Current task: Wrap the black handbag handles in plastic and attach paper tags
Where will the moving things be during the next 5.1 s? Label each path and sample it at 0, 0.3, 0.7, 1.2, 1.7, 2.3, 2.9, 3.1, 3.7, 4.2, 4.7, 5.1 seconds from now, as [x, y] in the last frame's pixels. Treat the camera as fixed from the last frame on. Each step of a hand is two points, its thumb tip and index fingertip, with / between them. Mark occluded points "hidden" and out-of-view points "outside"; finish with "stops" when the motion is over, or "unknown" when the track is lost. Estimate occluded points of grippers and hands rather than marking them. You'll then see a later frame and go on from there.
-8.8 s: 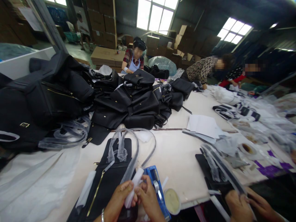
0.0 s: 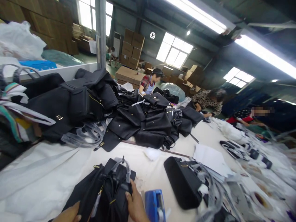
black backpack with flap and thin straps: [103, 196] [104, 201] [101, 198] [103, 193] [109, 177] [114, 173] [113, 169] [113, 169] [108, 170] [109, 161] [112, 162] [109, 164]
right hand: [128, 194]/[130, 180] [128, 194]/[129, 180] [129, 193]/[130, 179] [118, 183]/[113, 176] [120, 166]/[117, 164] [122, 161]/[120, 162] [120, 159]/[120, 163] [119, 158]/[119, 162] [118, 160]/[116, 159] [121, 158]/[118, 160] [122, 159]/[120, 155] [123, 162]/[120, 161]

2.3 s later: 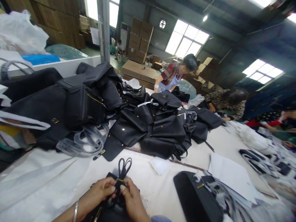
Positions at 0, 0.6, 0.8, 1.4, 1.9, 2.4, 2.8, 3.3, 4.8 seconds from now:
black backpack with flap and thin straps: [111, 207] [110, 199] [110, 199] [105, 197] [107, 184] [110, 184] [107, 186] [111, 181] [112, 181]
left hand: [118, 186]/[117, 189] [119, 183]/[114, 185] [118, 183]/[115, 184] [116, 179]/[118, 178] [110, 166]/[105, 178] [113, 171]/[107, 181] [113, 162]/[108, 171] [113, 170]/[111, 181] [116, 160]/[116, 165]
right hand: [123, 187]/[120, 188] [120, 182]/[120, 187] [119, 182]/[120, 186] [119, 181]/[116, 179] [122, 179]/[118, 182] [124, 178]/[121, 171] [125, 181]/[121, 179] [122, 173]/[121, 173] [128, 167]/[128, 160]

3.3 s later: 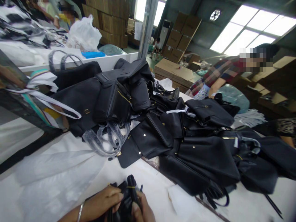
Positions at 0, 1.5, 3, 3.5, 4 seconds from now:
black backpack with flap and thin straps: [118, 208] [120, 210] outside outside outside
left hand: [124, 195]/[118, 210] [130, 181]/[129, 186] outside outside outside
right hand: [133, 202]/[131, 197] [142, 197]/[144, 182] outside unknown

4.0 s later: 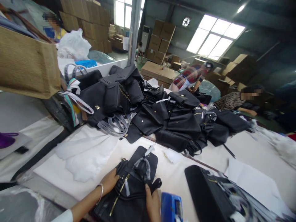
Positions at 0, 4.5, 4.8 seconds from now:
black backpack with flap and thin straps: [127, 194] [128, 181] [129, 187]
clear plastic sleeve: hidden [94, 158] [110, 174]
left hand: [117, 177]/[119, 172] [94, 166]/[92, 169] [114, 169]/[112, 175]
right hand: [148, 186]/[151, 183] [132, 185]/[131, 180] [127, 188]/[125, 184]

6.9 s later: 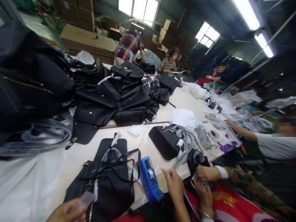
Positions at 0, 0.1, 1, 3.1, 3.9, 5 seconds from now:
clear plastic sleeve: [87, 200] [88, 198] [95, 195] [67, 204] [57, 216] [61, 221]
right hand: [161, 171]/[163, 177] [168, 173]/[171, 176] [116, 186]/[119, 182] [107, 173]/[101, 171] [101, 193]/[105, 200] [101, 196]/[107, 203]

